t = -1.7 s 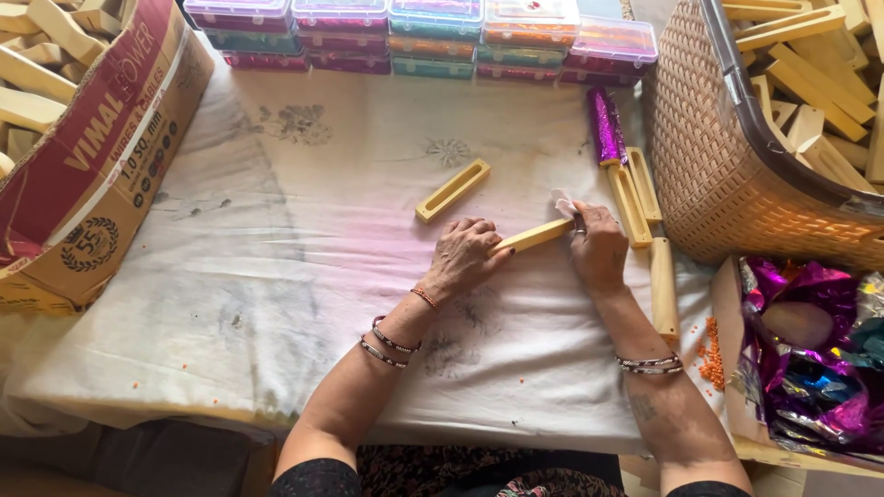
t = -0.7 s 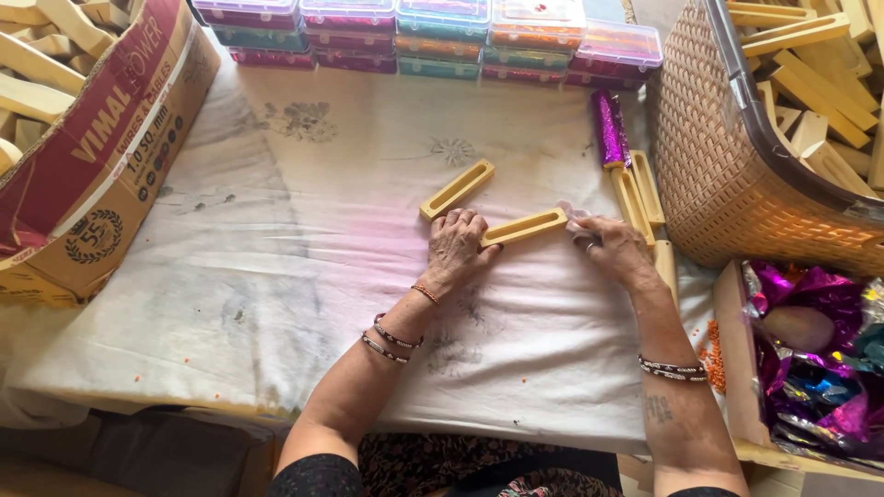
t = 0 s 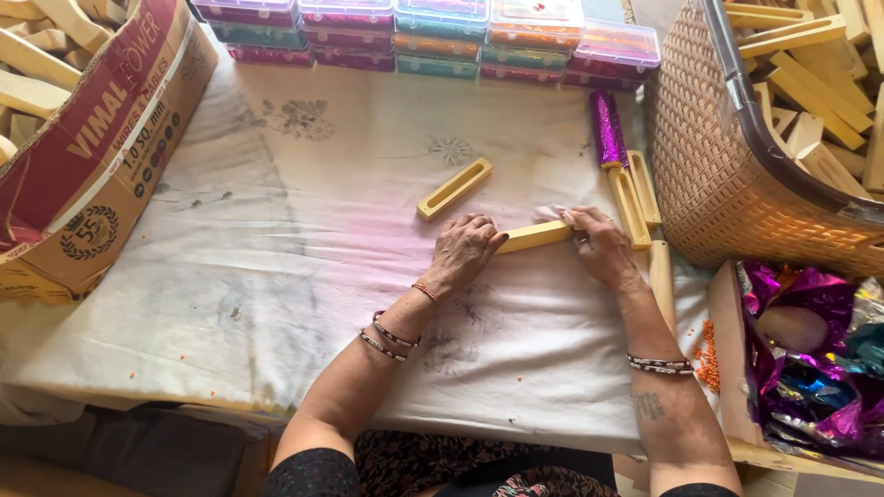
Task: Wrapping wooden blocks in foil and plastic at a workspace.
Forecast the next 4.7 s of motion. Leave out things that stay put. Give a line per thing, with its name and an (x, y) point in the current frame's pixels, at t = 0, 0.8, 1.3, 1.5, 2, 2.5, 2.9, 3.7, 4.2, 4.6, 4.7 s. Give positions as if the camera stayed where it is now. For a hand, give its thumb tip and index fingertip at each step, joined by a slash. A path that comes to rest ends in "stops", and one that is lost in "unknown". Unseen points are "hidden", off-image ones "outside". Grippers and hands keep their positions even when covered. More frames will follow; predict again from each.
slotted wooden block: (532, 236) (529, 242) (521, 242) (535, 237) (537, 236) (519, 232) (432, 165) (442, 185) stops
slotted wooden block: (454, 188) (454, 188) (454, 188) (454, 188) (454, 188) (454, 188) (454, 188) (526, 239) (538, 237) (532, 242) (539, 239)
pale pink wiping cloth: (559, 214) (564, 210) (546, 214) (561, 192) (568, 212) (545, 214) (564, 212) (510, 210) (578, 194) (536, 210) (566, 204)
left hand: (505, 237)/(496, 236) (515, 271)/(497, 240) (511, 262)/(495, 242) (510, 240)/(499, 245) (507, 236)/(492, 245) (506, 248)/(488, 243) (425, 187)/(406, 187) (512, 263)/(497, 242) (512, 249)/(496, 252) (506, 242)/(498, 241) (507, 239)/(500, 237)
right hand: (576, 228)/(565, 215) (563, 230)/(562, 213) (560, 233)/(548, 211) (573, 216)/(582, 198) (575, 230)/(573, 212) (555, 230)/(552, 215) (573, 234)/(577, 213) (536, 229)/(534, 218) (583, 214)/(593, 205) (553, 227)/(551, 209) (582, 219)/(585, 205)

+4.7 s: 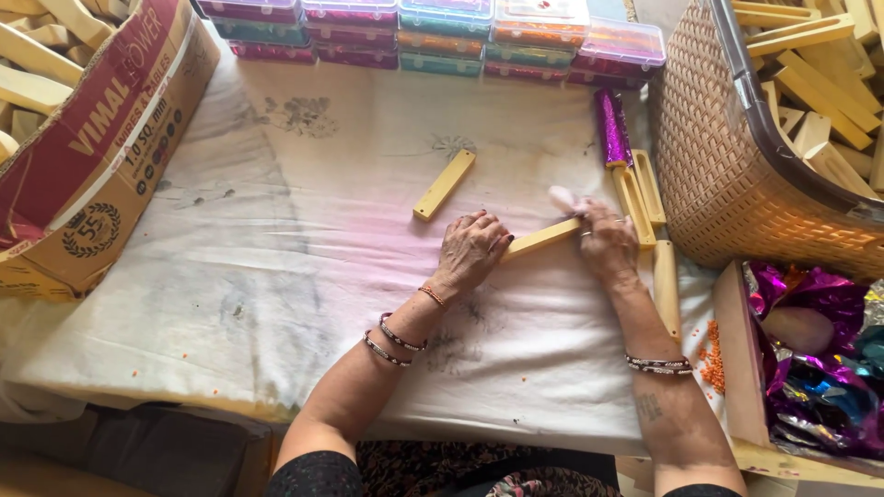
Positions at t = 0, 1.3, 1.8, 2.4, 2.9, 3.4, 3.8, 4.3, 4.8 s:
slotted wooden block: (541, 237) (538, 230) (525, 229) (530, 237) (547, 239) (536, 234) (527, 238) (539, 230) (535, 226)
pale pink wiping cloth: (568, 203) (585, 200) (548, 193) (537, 211) (500, 215) (578, 204) (505, 220) (520, 201) (576, 193)
left hand: (509, 237)/(502, 236) (508, 257)/(491, 249) (504, 237)/(499, 236) (512, 262)/(499, 236) (505, 239)/(501, 238) (505, 231)/(489, 240) (515, 262)/(497, 235) (509, 237)/(500, 237) (511, 249)/(496, 235)
right hand: (584, 217)/(587, 203) (592, 216)/(599, 207) (562, 218)/(554, 205) (552, 229)/(548, 216) (513, 246)/(507, 226) (594, 220)/(594, 211) (521, 247)/(515, 224) (532, 233)/(527, 214) (581, 209)/(592, 195)

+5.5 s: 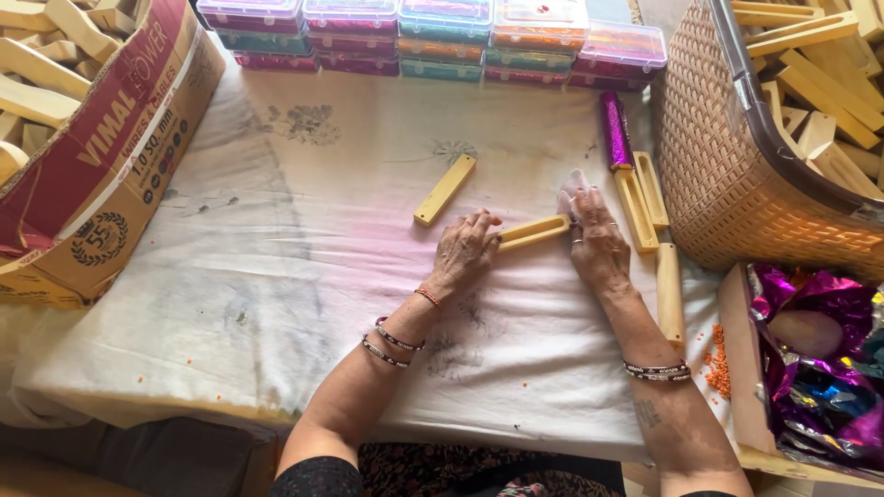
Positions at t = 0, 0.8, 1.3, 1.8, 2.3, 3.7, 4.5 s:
slotted wooden block: (530, 232) (527, 229) (528, 225) (540, 240) (538, 238) (512, 205) (509, 211)
pale pink wiping cloth: (575, 192) (546, 207) (506, 213) (510, 203) (572, 206) (573, 216) (573, 216)
left hand: (501, 241)/(497, 229) (503, 238)/(497, 227) (496, 234)/(494, 233) (509, 262)/(501, 237) (510, 258)/(498, 239) (487, 221)/(470, 204) (488, 228)/(473, 211)
right hand: (585, 222)/(582, 192) (557, 220)/(554, 207) (529, 246)/(513, 225) (520, 239)/(520, 227) (579, 215)/(588, 206) (703, 322)/(692, 310) (739, 352)/(726, 342)

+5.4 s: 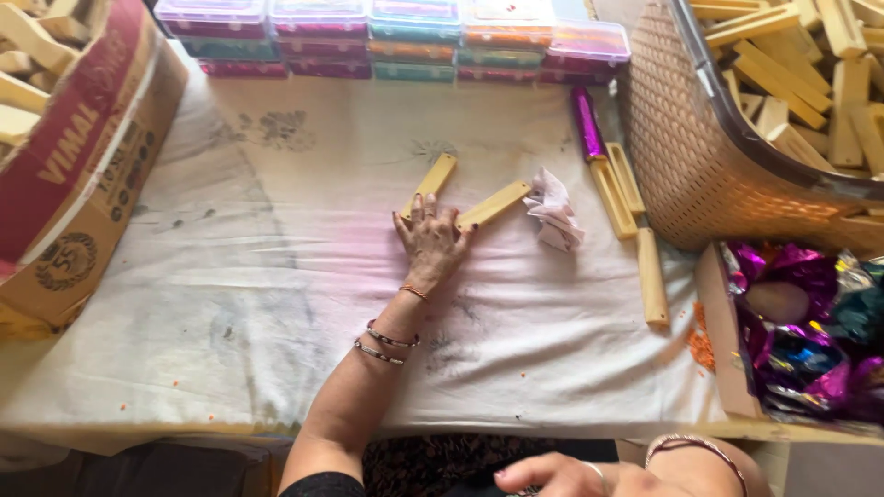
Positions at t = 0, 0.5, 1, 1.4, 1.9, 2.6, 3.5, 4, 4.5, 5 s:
slotted wooden block: (430, 186) (430, 186) (433, 182) (435, 181) (495, 198) (431, 184) stops
slotted wooden block: (493, 206) (493, 206) (493, 206) (493, 206) (509, 207) (487, 198) (510, 225) (504, 227) (512, 222) (513, 219)
pale pink wiping cloth: (552, 210) (552, 210) (552, 210) (547, 197) (552, 193) (546, 205) (550, 200) (530, 200) (487, 214) (487, 204)
left hand: (471, 226)/(454, 214) (461, 210)/(441, 193) (433, 213)/(427, 184) (426, 211)/(419, 179) (475, 227)/(489, 209) (467, 216)/(458, 200) (485, 237)/(479, 217) (489, 251)/(481, 226) (485, 232)/(479, 230) (483, 227)/(477, 228)

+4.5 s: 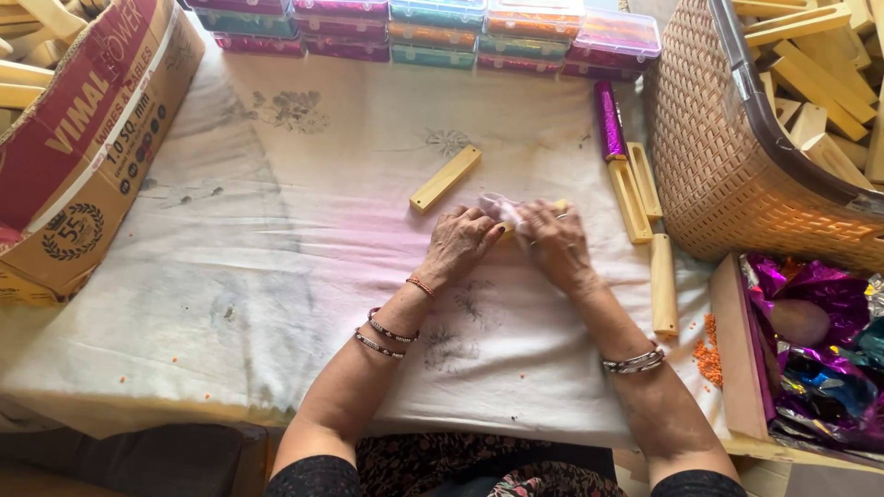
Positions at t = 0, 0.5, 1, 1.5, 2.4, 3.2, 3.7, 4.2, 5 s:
pale pink wiping cloth: (503, 211) (503, 201) (562, 181) (535, 184) (502, 204) (578, 195) (493, 207) (542, 185) (497, 193)
left hand: (499, 230)/(493, 227) (497, 225)/(491, 225) (500, 240)/(486, 220) (505, 234)/(491, 232) (503, 238)/(495, 225) (495, 244)/(484, 222) (502, 234)/(493, 229) (502, 229)/(493, 229) (503, 252)/(491, 227)
right hand: (521, 227)/(523, 208) (514, 230)/(511, 206) (562, 218)/(570, 188) (548, 217)/(542, 203) (520, 233)/(511, 214) (584, 224)/(578, 202) (508, 240)/(509, 214) (548, 211)/(553, 197) (520, 223)/(523, 208)

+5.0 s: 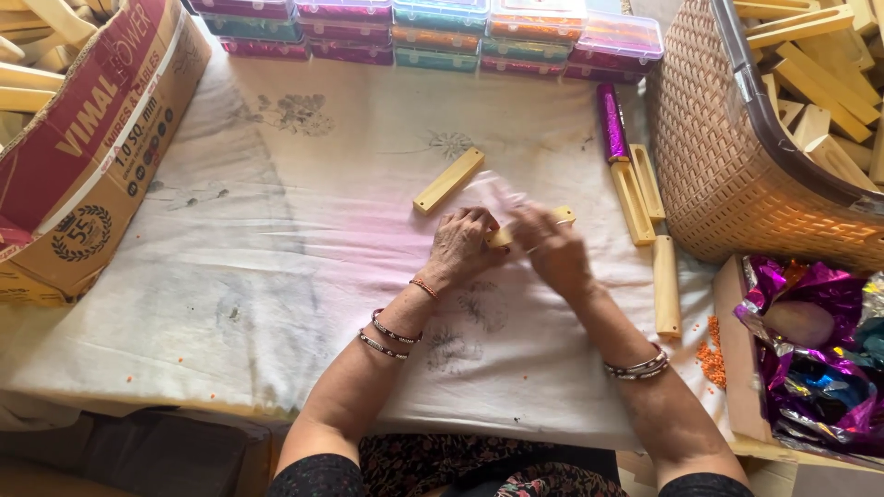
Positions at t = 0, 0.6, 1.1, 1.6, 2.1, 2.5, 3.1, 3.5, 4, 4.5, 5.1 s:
slotted wooden block: (449, 179) (449, 179) (449, 179) (470, 186) (513, 214) (508, 217) (517, 227) (507, 227) (507, 234) (514, 234) (520, 228)
slotted wooden block: (530, 226) (527, 226) (577, 211) (518, 232) (519, 233) (550, 207) (539, 204) (513, 217) (513, 224) (514, 222) (520, 218)
pale pink wiping cloth: (499, 195) (534, 181) (543, 195) (535, 192) (615, 192) stops
left hand: (504, 253)/(493, 229) (502, 231)/(491, 233) (489, 226)/(487, 217) (440, 205)/(449, 176) (492, 225)/(492, 219) (488, 233)/(489, 217) (483, 206)/(490, 211) (468, 195)/(479, 205) (493, 233)/(491, 208) (497, 249)/(498, 201) (500, 237)/(505, 203)
right hand: (521, 225)/(524, 210) (550, 210)/(552, 200) (562, 217)/(561, 201) (559, 208)/(559, 197) (529, 243)/(530, 218) (578, 209)/(573, 201) (563, 210)/(565, 197) (534, 235)/(542, 218) (532, 237)/(532, 212) (537, 228)/(541, 200) (530, 240)/(533, 208)

